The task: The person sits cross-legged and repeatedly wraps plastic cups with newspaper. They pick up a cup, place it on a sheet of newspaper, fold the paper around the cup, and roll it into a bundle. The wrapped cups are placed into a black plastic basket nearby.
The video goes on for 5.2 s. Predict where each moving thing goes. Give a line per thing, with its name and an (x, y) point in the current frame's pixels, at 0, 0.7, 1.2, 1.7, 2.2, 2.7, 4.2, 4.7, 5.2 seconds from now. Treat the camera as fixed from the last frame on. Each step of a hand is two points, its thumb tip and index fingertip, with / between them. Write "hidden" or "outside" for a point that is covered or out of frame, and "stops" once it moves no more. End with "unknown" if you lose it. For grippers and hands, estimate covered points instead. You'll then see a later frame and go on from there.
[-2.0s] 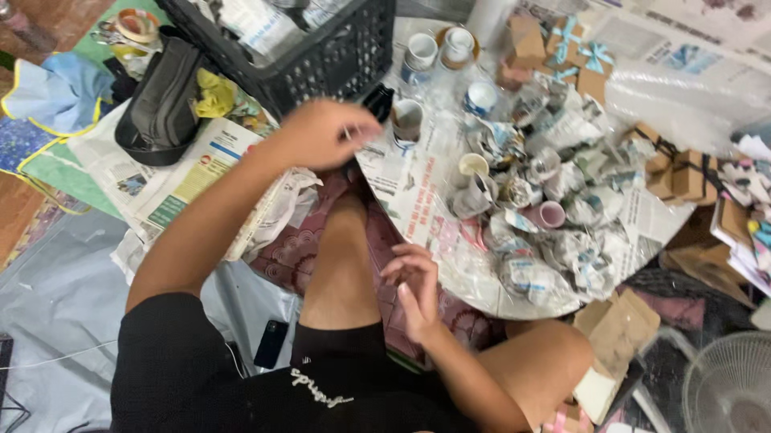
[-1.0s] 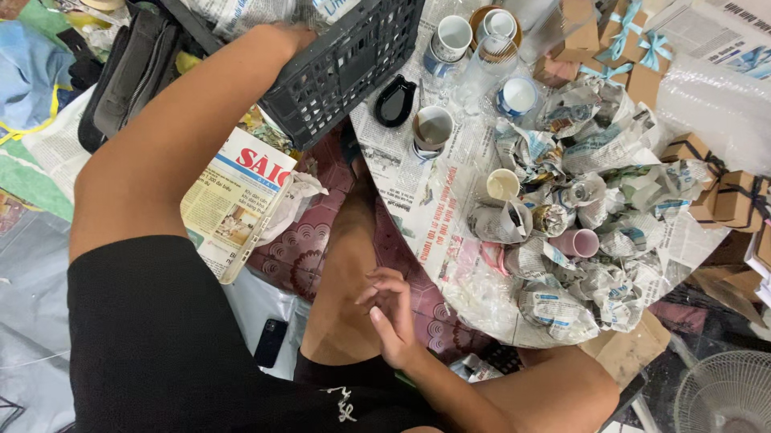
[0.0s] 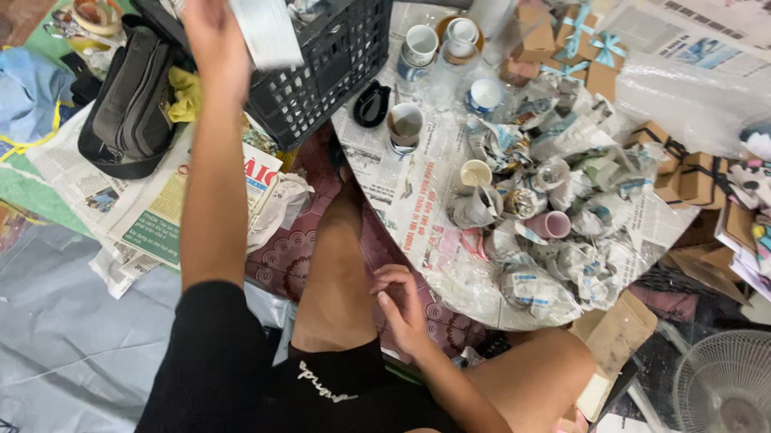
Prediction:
newspaper sheet with blue headline: (267, 32) (445, 332) (453, 321) (450, 315) (455, 310) (463, 304) (350, 321) (362, 287) (389, 324)
left hand: (262, 24)/(249, 3) (451, 357)/(464, 326) (436, 308)/(434, 306) (433, 292)/(433, 289) (438, 298)/(435, 297) (445, 296)/(433, 298) (333, 334)/(316, 348) (417, 326)/(422, 285) (414, 352)/(431, 337)
right hand: (379, 296)/(381, 278) (449, 331)/(451, 324) (476, 330)/(474, 325) (485, 322)/(485, 314) (444, 338)/(475, 320) (467, 320)/(471, 317) (419, 341)/(419, 331) (459, 348)/(458, 331) (581, 258)/(588, 234)

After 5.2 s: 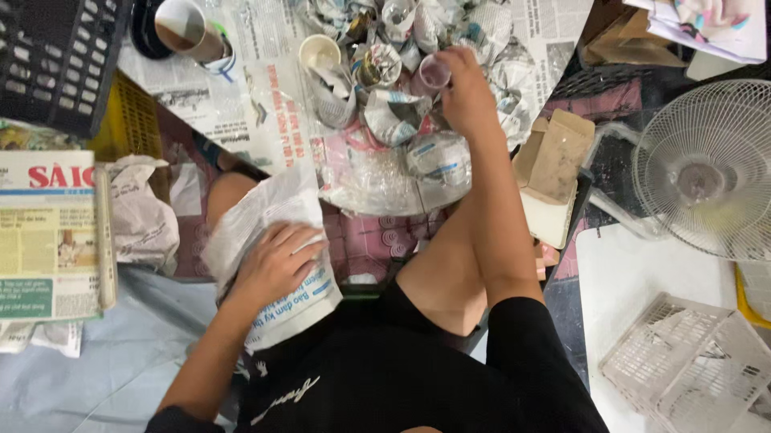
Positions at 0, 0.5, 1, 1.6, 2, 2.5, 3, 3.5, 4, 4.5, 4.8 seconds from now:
pink cup: (432, 75) (430, 80) (440, 78) (425, 92) (249, 200) (236, 217) (239, 215) (246, 222) (240, 217) (237, 223) (234, 235)
newspaper sheet with blue headline: (272, 255) (273, 236) (278, 251) (259, 250) (275, 264) (261, 290) (267, 285) (265, 294) (252, 290) (246, 282) (232, 277)
left hand: (315, 267)/(323, 246) (332, 248)/(337, 219) (330, 257)/(336, 235) (305, 255)/(293, 223) (309, 286)/(307, 258) (218, 228)/(186, 200) (232, 243)/(209, 194) (243, 253)/(221, 209) (237, 244)/(218, 205) (224, 244)/(215, 216) (224, 246)/(221, 230)
right hand: (447, 88)/(437, 55) (434, 98)/(435, 54) (438, 95)/(450, 50) (414, 125)/(444, 78) (266, 219)/(251, 174) (260, 232)/(232, 192) (262, 237)/(232, 203) (255, 253)/(234, 195) (254, 238)/(240, 203) (256, 237)/(237, 213) (259, 242)/(247, 231)

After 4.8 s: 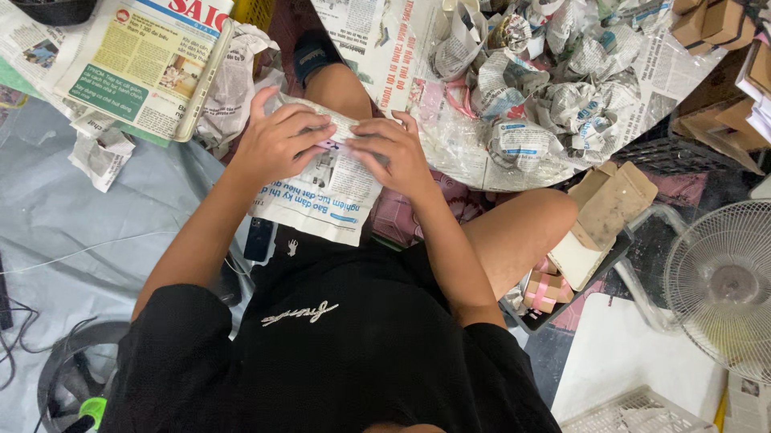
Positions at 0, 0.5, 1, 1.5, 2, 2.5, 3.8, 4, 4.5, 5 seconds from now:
newspaper sheet with blue headline: (318, 178) (314, 179) (320, 166) (330, 173) (322, 192) (326, 208) (312, 220) (334, 222) (390, 220) (465, 238)
left hand: (323, 148)/(333, 132) (317, 154)/(318, 149) (315, 162)/(324, 120) (318, 174)/(329, 138) (321, 201)/(319, 175) (314, 227)/(329, 192) (324, 245)/(313, 202) (341, 248)/(330, 202) (394, 247)/(400, 202) (463, 262)/(479, 215)
right hand: (355, 159)/(353, 144) (337, 158)/(342, 123) (340, 166)/(334, 129) (340, 181)/(342, 140) (339, 208)/(332, 172) (334, 227)/(337, 184) (338, 262)/(335, 229) (377, 258)/(374, 231) (407, 264)/(429, 220) (467, 243)/(483, 223)

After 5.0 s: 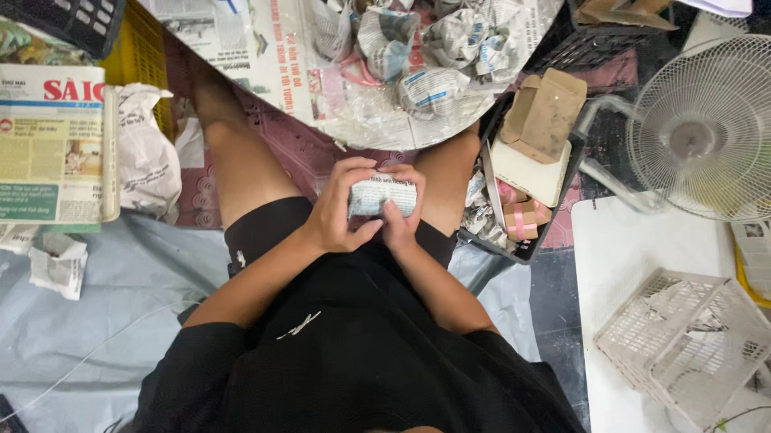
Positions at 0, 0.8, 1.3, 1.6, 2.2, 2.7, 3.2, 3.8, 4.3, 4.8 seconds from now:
newspaper sheet with blue headline: (382, 197) outside (436, 27) (427, 25) (427, 25) (427, 25) (427, 25) (427, 25) (427, 25) hidden
left hand: (382, 219)/(369, 170) (453, 4)/outside (423, 41)/outside outside outside outside outside outside outside (151, 44)/(136, 32)
right hand: (386, 201)/(396, 176) (430, 158)/(448, 132) (454, 129)/(428, 107) (498, 117)/(432, 82) (373, 100)/(329, 72) (283, 86)/(257, 130) (264, 64)/(235, 99) (258, 69)/(235, 100) (299, 92)/(278, 116) (327, 138)/(309, 136)

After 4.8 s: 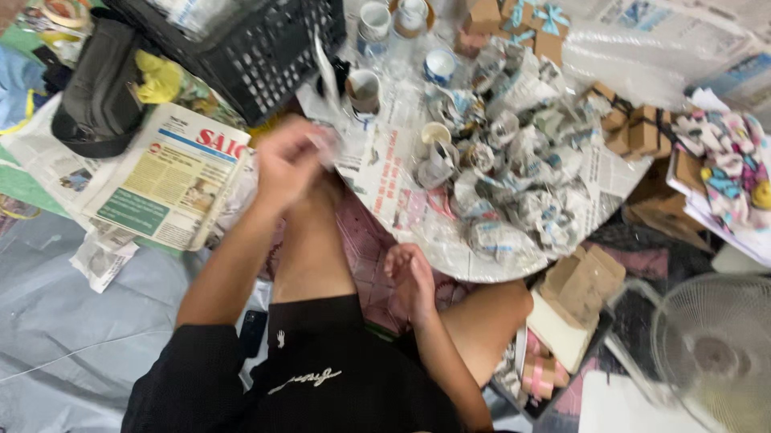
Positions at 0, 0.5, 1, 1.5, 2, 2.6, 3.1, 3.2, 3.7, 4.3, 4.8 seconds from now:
torn newspaper sheet with green patch: (326, 102) (420, 263) (405, 267) (414, 265) (410, 286) (402, 264) (360, 246) (359, 259) (377, 255) (339, 236) (320, 249)
left hand: (325, 153)/(322, 145) (401, 280)/(401, 276) (388, 272)/(393, 263) (393, 280)/(394, 269) (379, 299)/(399, 302) (373, 255)/(375, 252) (331, 256)/(327, 238) (334, 265)/(329, 245) (347, 276)/(339, 255) (335, 246)/(337, 240) (324, 257)/(332, 258)
right hand: (417, 261)/(399, 250) (422, 275)/(418, 271) (413, 279)/(413, 281) (447, 272)/(430, 264) (453, 277)/(437, 270) (445, 271)/(445, 267) (409, 273)/(413, 266) (409, 273)/(412, 270) (436, 260)/(432, 253) (370, 291)/(387, 249) (348, 294)/(360, 253)

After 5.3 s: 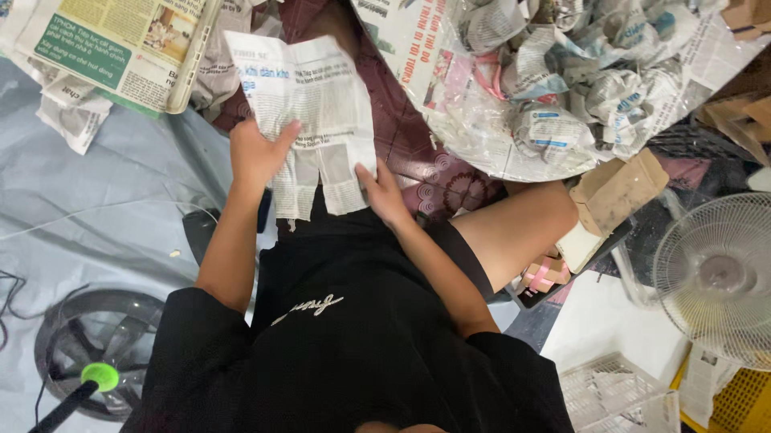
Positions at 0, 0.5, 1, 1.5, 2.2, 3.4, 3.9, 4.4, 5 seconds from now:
torn newspaper sheet with green patch: (307, 120) (341, 131) (355, 125) (357, 121) (342, 133) (327, 158) (328, 173) (334, 173) (321, 164)
tall brown cup: hidden hidden outside outside outside (341, 101) (342, 112) (343, 121) (333, 110)
left hand: (300, 126)/(285, 113) (337, 151)/(351, 132) (370, 160)/(362, 121) (364, 157)/(360, 121) (360, 165)/(345, 124) (333, 165)/(328, 140) (340, 122)/(330, 84) (334, 147)/(328, 103) (321, 132)/(321, 89)
right hand: (355, 167)/(354, 158) (355, 181)/(359, 165) outside outside (351, 13)/outside (341, 125)/(355, 85) (342, 138)/(354, 99) (344, 144)/(349, 104) (334, 129)/(336, 87)

